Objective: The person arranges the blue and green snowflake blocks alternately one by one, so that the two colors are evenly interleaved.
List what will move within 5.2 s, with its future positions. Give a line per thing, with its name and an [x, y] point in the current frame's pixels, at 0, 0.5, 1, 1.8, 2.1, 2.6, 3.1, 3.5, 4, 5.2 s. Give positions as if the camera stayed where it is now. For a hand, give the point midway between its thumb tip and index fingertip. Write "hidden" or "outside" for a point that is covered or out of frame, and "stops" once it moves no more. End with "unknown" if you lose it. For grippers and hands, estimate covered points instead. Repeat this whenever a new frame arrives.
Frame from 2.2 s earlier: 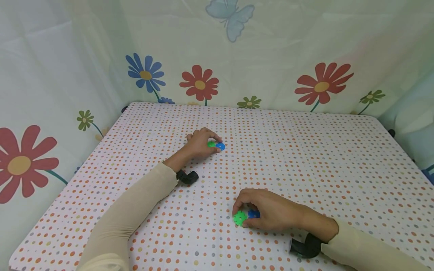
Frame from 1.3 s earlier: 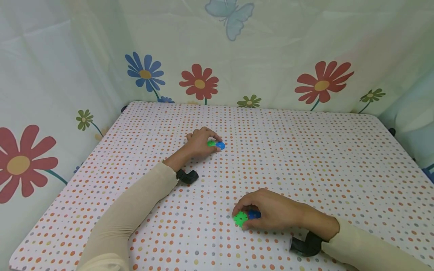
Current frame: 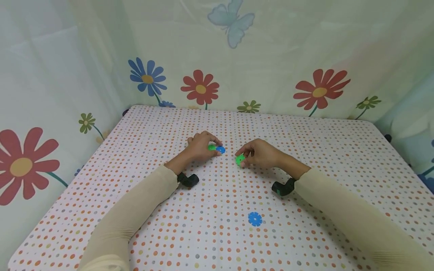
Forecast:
green snowflake block: [239, 160] [236, 148] [232, 147] [231, 149] stops
left hand: [231, 149] [231, 149] [231, 149] [231, 149] [231, 149] [231, 149] [231, 149] [231, 149] [231, 149] [241, 146]
right hand: [248, 161] [244, 148] [240, 147] [239, 149] [239, 149] [238, 149] [240, 149] [239, 149] [239, 150] [262, 201]

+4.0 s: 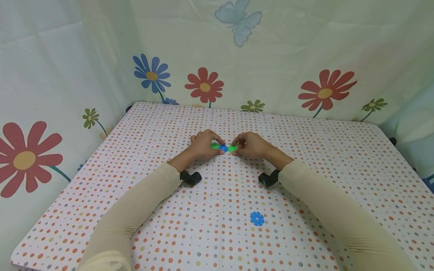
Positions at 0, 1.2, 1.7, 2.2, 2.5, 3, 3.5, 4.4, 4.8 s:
blue snowflake block: [257, 218] [257, 218] [257, 218] [257, 218] [256, 218] [256, 218] [254, 220] [255, 213] [259, 191]
left hand: [234, 148] [244, 146] stops
right hand: [242, 150] [265, 202] [264, 213] [263, 219] [263, 220] [263, 221] [262, 222] [262, 216] [267, 191]

